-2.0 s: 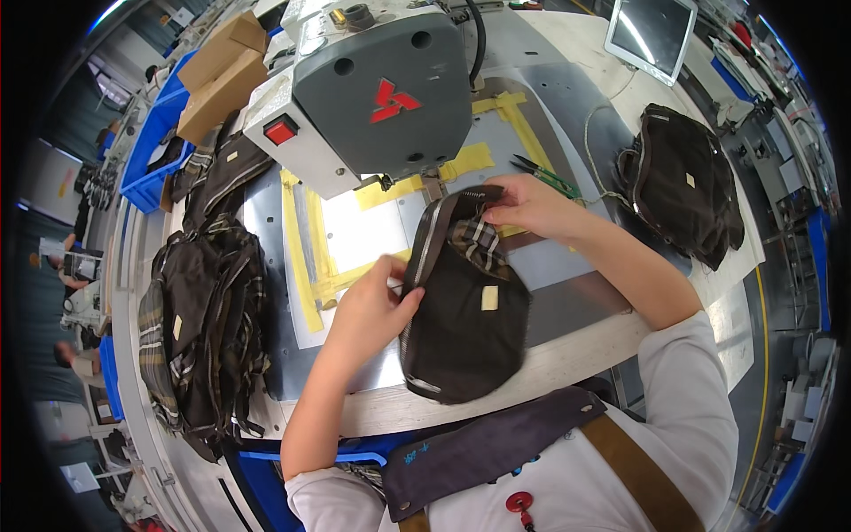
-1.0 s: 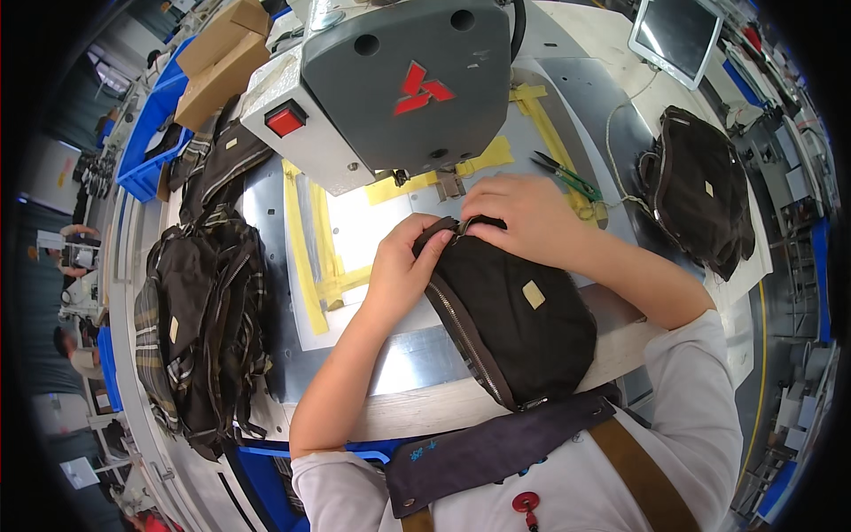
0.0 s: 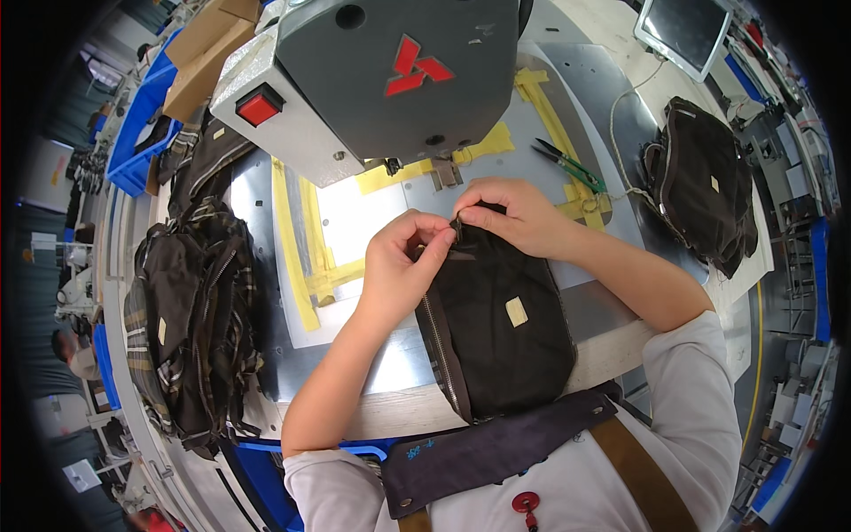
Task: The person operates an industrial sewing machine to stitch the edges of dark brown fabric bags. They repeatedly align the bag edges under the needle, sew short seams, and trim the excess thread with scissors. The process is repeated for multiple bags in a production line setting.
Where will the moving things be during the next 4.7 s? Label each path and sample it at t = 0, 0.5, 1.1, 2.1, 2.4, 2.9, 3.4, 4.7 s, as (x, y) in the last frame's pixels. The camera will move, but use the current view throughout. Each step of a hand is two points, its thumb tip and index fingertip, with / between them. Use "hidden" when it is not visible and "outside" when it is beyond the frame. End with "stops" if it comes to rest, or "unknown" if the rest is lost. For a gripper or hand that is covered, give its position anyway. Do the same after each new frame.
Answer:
left hand: (450, 236)/(445, 231) (433, 231)/(429, 227) (446, 238)/(440, 229) (466, 255)/(471, 248) (446, 244)/(440, 233) (446, 256)/(444, 244) (451, 256)/(449, 240) (457, 241)/(448, 234)
right hand: (463, 218)/(458, 215) (475, 243)/(468, 240) (478, 236)/(472, 223) (474, 234)/(475, 225) (465, 237)/(461, 228) (477, 239)/(480, 229) (471, 238)/(475, 231) (469, 234)/(470, 217)

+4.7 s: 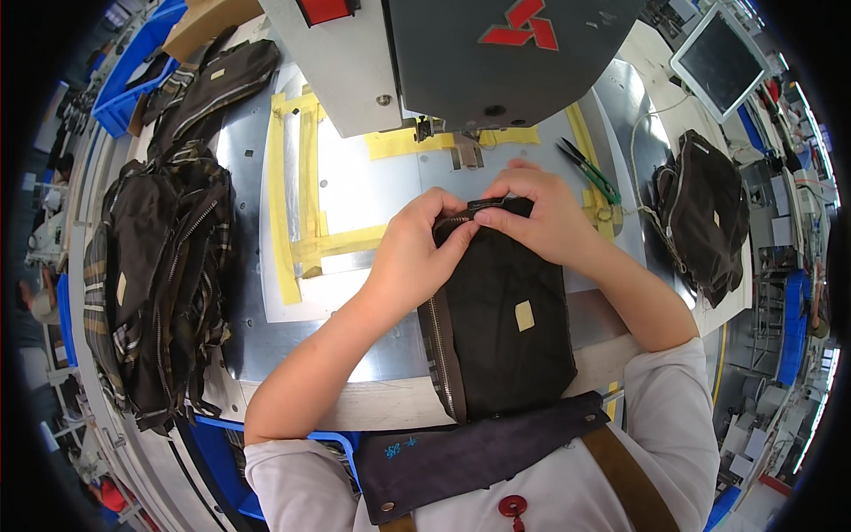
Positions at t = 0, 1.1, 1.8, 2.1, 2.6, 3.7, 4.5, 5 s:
dark brown zippered bag with plaid panel: (497, 315) (501, 313) (501, 319) (500, 319) (499, 316) (500, 316) (499, 274) (498, 276)
left hand: (468, 226)/(459, 217) (467, 224)/(456, 213) (460, 240)/(468, 223) (461, 240)/(465, 227) (479, 239)/(461, 236) (470, 228)/(457, 232) (443, 161)/(433, 161) (437, 179)/(457, 166)
right hand: (483, 221)/(485, 204) (488, 215)/(492, 202) (494, 250)/(491, 241) (492, 246)/(488, 230) (482, 219)/(492, 211) (483, 219)/(489, 210) (476, 154)/(479, 152) (473, 159)/(472, 138)

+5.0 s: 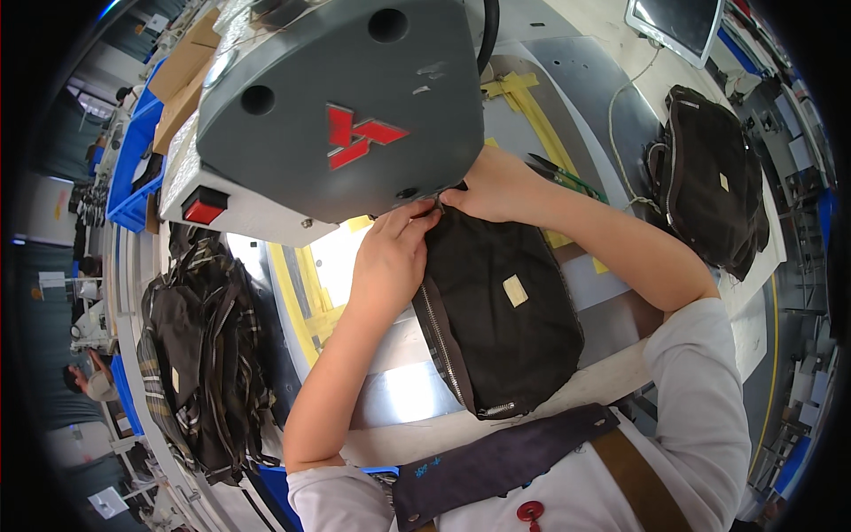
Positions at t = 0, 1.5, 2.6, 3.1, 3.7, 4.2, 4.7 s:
left hand: (417, 232)/(432, 215) (415, 240)/(433, 217) (444, 240)/(449, 210) unknown
right hand: (449, 200)/(446, 177) (444, 201)/(452, 193) (451, 188)/(458, 176) (460, 193)/(462, 184) (471, 204)/(465, 194) (473, 215)/(460, 199) (479, 220)/(472, 207)

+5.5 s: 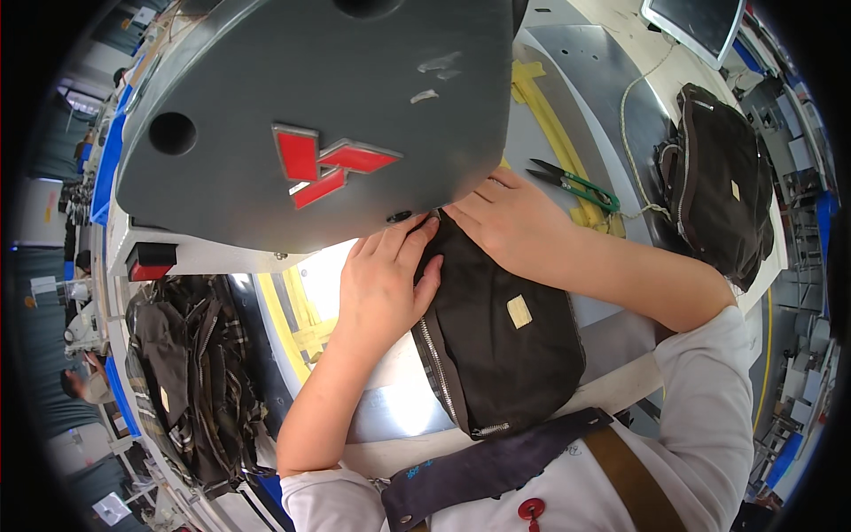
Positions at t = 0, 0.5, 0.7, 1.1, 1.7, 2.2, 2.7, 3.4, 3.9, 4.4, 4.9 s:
dark brown zippered bag with plaid panel: (499, 321) (499, 322) (498, 319) (499, 319) (500, 312) (498, 323) (499, 320) (495, 308) (496, 312) (519, 374) (510, 383)
green-handled thread snips: (574, 184) (574, 184) (574, 184) (574, 184) (574, 184) (574, 184) (574, 184) (574, 184) (574, 184) (574, 184) (588, 174)
left hand: (429, 261)/(432, 222) (432, 261)/(435, 224) (431, 259)/(432, 222) (434, 259)/(433, 220) (431, 249)/(428, 210) (433, 262)/(432, 223) (434, 260)/(433, 223) (428, 247)/(423, 211) (432, 248)/(429, 210) (459, 297)/(444, 260) (465, 329)/(460, 303)
right hand: (478, 227)/(469, 210) (477, 224)/(469, 207) (475, 219)/(465, 201) (475, 220)/(459, 199) (473, 211)/(454, 185) (480, 229)/(468, 213) (481, 225)/(473, 211) (476, 210)/(463, 188) (474, 211)/(459, 186) (514, 313)/(487, 295) (587, 192)/(584, 163)

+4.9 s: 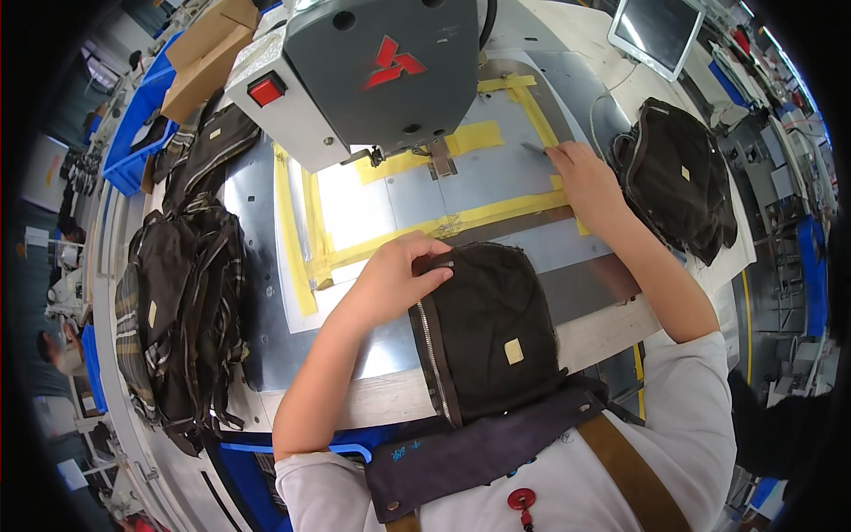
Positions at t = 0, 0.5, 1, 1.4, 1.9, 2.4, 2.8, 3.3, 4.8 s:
dark brown zippered bag with plaid panel: (485, 331) (478, 335) (478, 333) (488, 335) (498, 342) (525, 351) (520, 348) (553, 296) (681, 175)
green-handled thread snips: (553, 160) (470, 211) (473, 215) (498, 208) (498, 208) (498, 208) (498, 208) (498, 208) (528, 183)
left hand: (446, 275)/(442, 255) (443, 282)/(444, 269) (455, 279)/(452, 267) (455, 279)/(454, 270) (445, 291)/(460, 270) (460, 305)/(461, 305) (460, 311)/(470, 304) (459, 279)/(436, 230) (134, 348)/(129, 343)
right hand: (553, 176)/(550, 152) (477, 222)/(482, 209) (474, 232)/(488, 219) (496, 283)/(487, 270) (507, 307)/(499, 286) (550, 332)/(535, 303) (550, 326)/(534, 300) (591, 260)/(590, 236) (550, 188)/(536, 174)

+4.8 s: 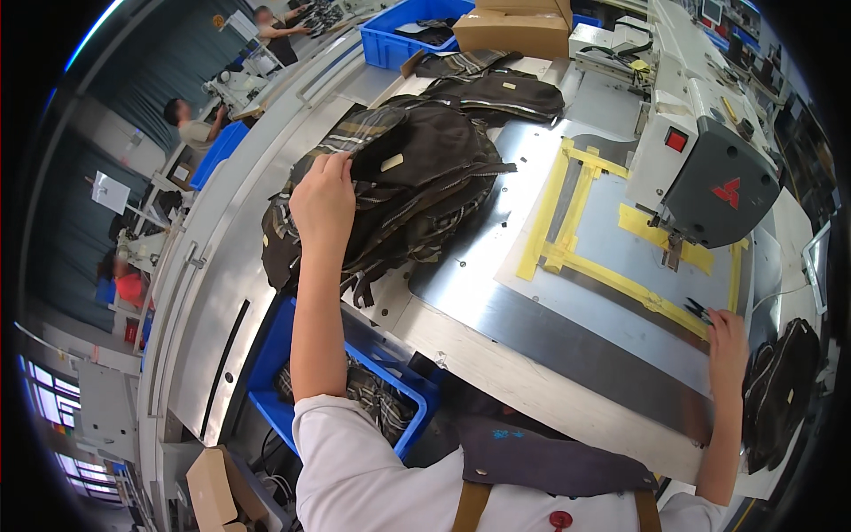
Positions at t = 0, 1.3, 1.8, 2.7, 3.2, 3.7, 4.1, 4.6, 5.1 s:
green-handled thread snips: (707, 317) (739, 337) stops
dark brown zippered bag with plaid panel: (392, 156) (633, 373) (643, 374) (618, 351) (617, 341) stops
left hand: (349, 164)/(346, 157) (636, 310)/(637, 306) (647, 304)/(649, 294) (644, 289)/(643, 275) (640, 283)/(646, 274) (636, 293)/(646, 280) (638, 293)/(650, 285) (642, 292)/(649, 290) (631, 288)/(640, 282)
right hand: (714, 332)/(714, 315) (683, 342)/(684, 339) (667, 313)/(669, 321) (654, 296)/(658, 291) (656, 285)/(655, 285) (646, 309)/(647, 297) (649, 302)/(651, 298) (655, 286)/(653, 290) (655, 289)/(655, 287)

